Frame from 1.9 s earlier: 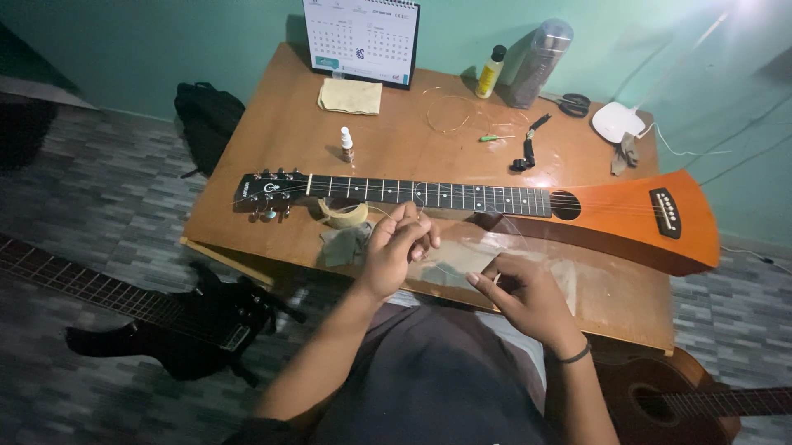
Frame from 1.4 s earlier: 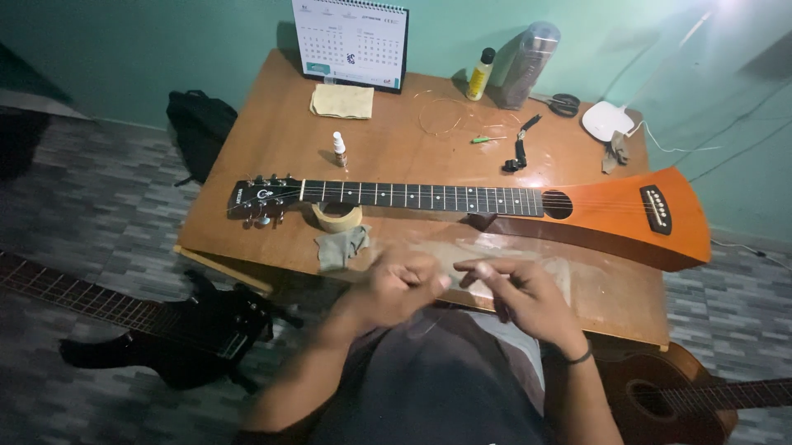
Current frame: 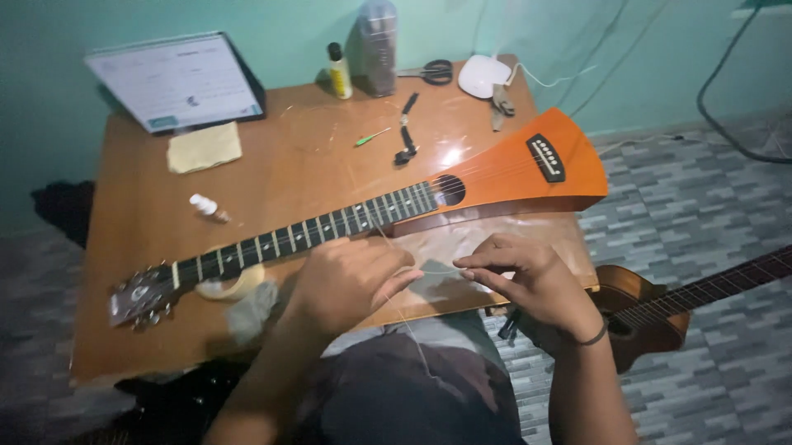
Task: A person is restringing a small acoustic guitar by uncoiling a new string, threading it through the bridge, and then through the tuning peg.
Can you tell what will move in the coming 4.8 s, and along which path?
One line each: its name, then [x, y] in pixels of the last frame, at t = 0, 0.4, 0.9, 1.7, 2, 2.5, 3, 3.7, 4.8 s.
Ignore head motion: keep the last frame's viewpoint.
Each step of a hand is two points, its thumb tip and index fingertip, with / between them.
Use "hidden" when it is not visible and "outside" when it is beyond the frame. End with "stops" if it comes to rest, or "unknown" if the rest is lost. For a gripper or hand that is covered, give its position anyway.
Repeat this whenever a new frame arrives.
new guitar string: [396, 266] [407, 203] [534, 212] [532, 226] [531, 218] [508, 215] [489, 219] [469, 217] [348, 205]
left hand: [419, 275]/[414, 263] [471, 239]/[466, 234] [487, 202]/[483, 211] [484, 252]/[493, 240] [490, 233]/[493, 226] [490, 219]/[486, 222] [475, 215]/[473, 218] [450, 219]/[446, 221] [340, 213]/[334, 215]
right hand: [469, 274]/[456, 266] [499, 234]/[493, 230] [556, 196]/[559, 185] [574, 172]/[576, 170] [572, 179]/[571, 173] [562, 178]/[568, 177] [572, 180]/[571, 174] [561, 179]/[562, 171] [413, 155]/[408, 155]

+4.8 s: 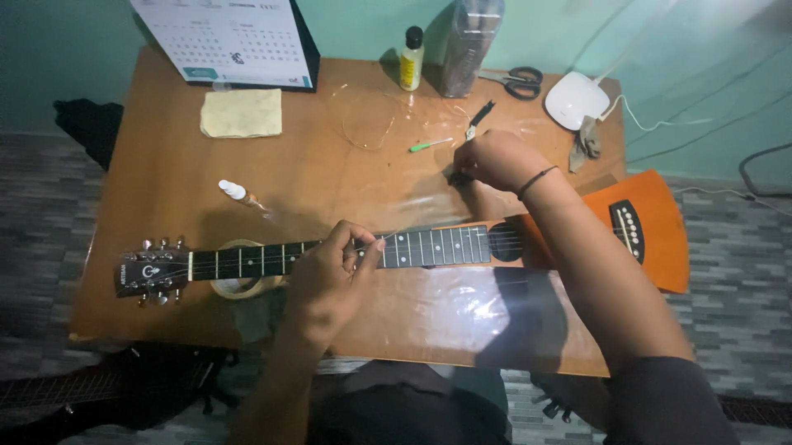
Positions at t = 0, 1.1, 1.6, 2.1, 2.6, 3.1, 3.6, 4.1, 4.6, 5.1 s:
new guitar string: [386, 237] [386, 238] [385, 235] [367, 225] [354, 218] [318, 211] [323, 219] [381, 212] hidden hidden
black string winder: [471, 133] [472, 135] [471, 134] [472, 137] [471, 133] [483, 149] stops
small white bridge pin: hidden hidden hidden [463, 173] [491, 210] [534, 268] [537, 269] stops
left hand: [375, 246]/[368, 246] [373, 242]/[370, 244] [376, 242]/[369, 242] [357, 226]/[351, 227] [343, 222]/[337, 225] [311, 217]/[307, 224] [320, 225]/[300, 213] [371, 224]/[325, 174] outside [701, 348]/[680, 324]
right hand: [466, 172]/[460, 169] [475, 175]/[468, 167] [474, 176]/[473, 166] [477, 174]/[478, 165] [460, 177]/[459, 168] [535, 275]/[528, 248] [534, 274]/[535, 263] [540, 274]/[540, 266] stops

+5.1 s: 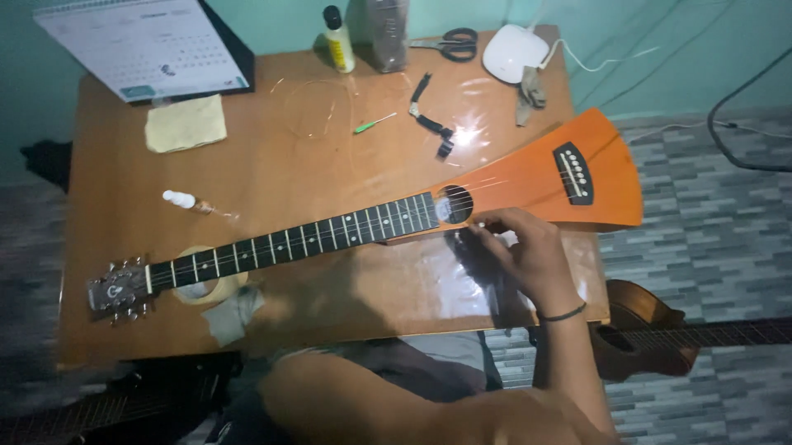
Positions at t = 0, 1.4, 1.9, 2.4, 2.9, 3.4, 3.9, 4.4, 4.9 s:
new guitar string: hidden [363, 208] [361, 205] [363, 206] [339, 201] [344, 189] [360, 195] stops
small crumpled gray-brown rag: [530, 94] [530, 94] [530, 94] [530, 94] [530, 94] [517, 103] [598, 145] [586, 186] [580, 187]
small white bridge pin: [475, 225] [586, 184] [586, 184] [582, 181] [582, 185] [581, 189] [580, 194] hidden hidden
left hand: [569, 266]/[568, 249] [470, 222]/[470, 215] [478, 220]/[476, 215] [481, 224]/[479, 218] [441, 215]/[441, 210] [439, 222]/[437, 221] [451, 219]/[452, 218] [454, 227]/[452, 223] [464, 226]/[458, 224]
right hand: [476, 231]/[477, 219] [588, 187]/[598, 183] [589, 183]/[592, 180] [586, 181]/[597, 179] [570, 161]/[581, 162] [524, 118]/[513, 98] [603, 151]/[600, 140] [593, 186]/[598, 178] [581, 190]/[592, 190]

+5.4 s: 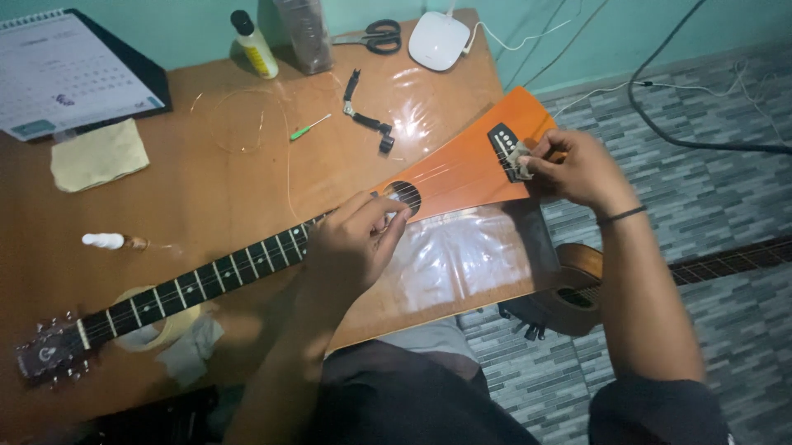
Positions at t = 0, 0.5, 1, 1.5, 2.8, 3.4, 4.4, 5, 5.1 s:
new guitar string: [295, 213] [224, 269] [243, 330] [151, 371] [39, 394] [23, 399] [32, 391] [38, 384] [37, 385]
small crumpled gray-brown rag: [520, 162] [406, 137] [166, 291] stops
left hand: [402, 216]/[402, 213] [327, 279]/[325, 269] [205, 350]/[187, 348] [119, 393]/[107, 386] [32, 399]/[25, 395] [24, 400]/[21, 397] [34, 404]/[15, 392] [46, 395]/[26, 392] [47, 397]/[30, 391]
right hand: [522, 167]/[530, 166] [416, 131]/[425, 120] [275, 313]/[296, 317] [192, 367]/[200, 359] [35, 395]/[51, 385] [13, 404]/[20, 401] [26, 392]/[27, 390] [25, 388]/[36, 377] [22, 389]/[36, 377]

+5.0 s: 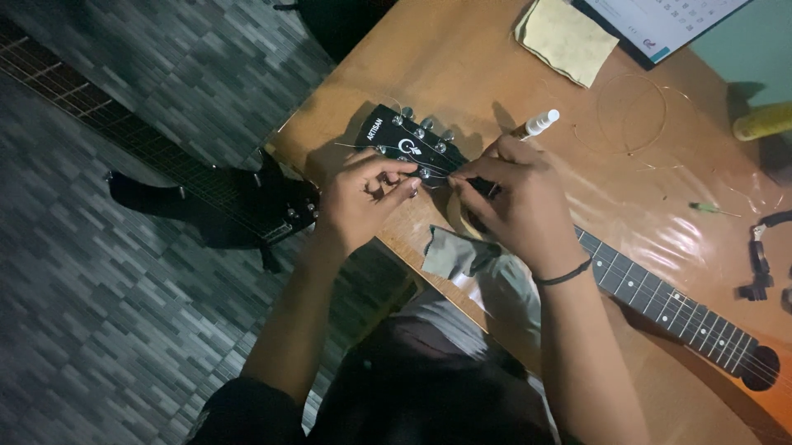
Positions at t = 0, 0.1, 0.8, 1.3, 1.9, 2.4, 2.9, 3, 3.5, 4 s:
new guitar string: [439, 178] [439, 178] [441, 176] [434, 174] [443, 177] [443, 178] [439, 175] [437, 175] [432, 176] [445, 195]
left hand: [415, 183]/[414, 167] [413, 184]/[415, 169] [417, 179]/[420, 169] [412, 174]/[410, 165] [415, 179]/[416, 171] [416, 180]/[416, 170] [415, 181]/[415, 168] [415, 179]/[414, 168] [403, 175]/[400, 173] [394, 170]/[389, 173]
right hand: [449, 179]/[456, 177] [451, 179]/[459, 177] [454, 177]/[457, 174] [448, 172]/[450, 172] [457, 183]/[461, 183] [459, 185]/[461, 181] [453, 181]/[455, 177] [450, 178]/[452, 178] [442, 184]/[444, 177] [480, 224]/[497, 212]

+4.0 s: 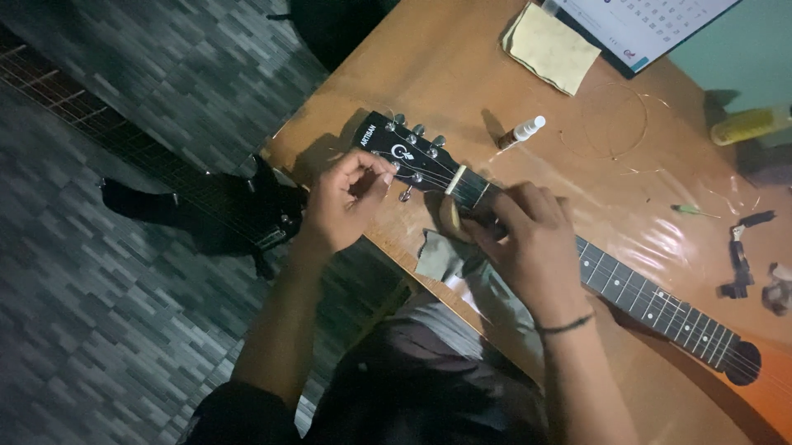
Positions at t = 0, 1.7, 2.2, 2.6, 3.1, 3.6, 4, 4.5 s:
new guitar string: [439, 198] [452, 203] [463, 201] [453, 201] stops
left hand: [389, 173]/[384, 177] [409, 180]/[392, 181] [415, 179]/[402, 182] [414, 180]/[401, 187] [414, 176]/[400, 176] stops
right hand: [473, 225]/[489, 214] [574, 329]/[588, 303] unknown

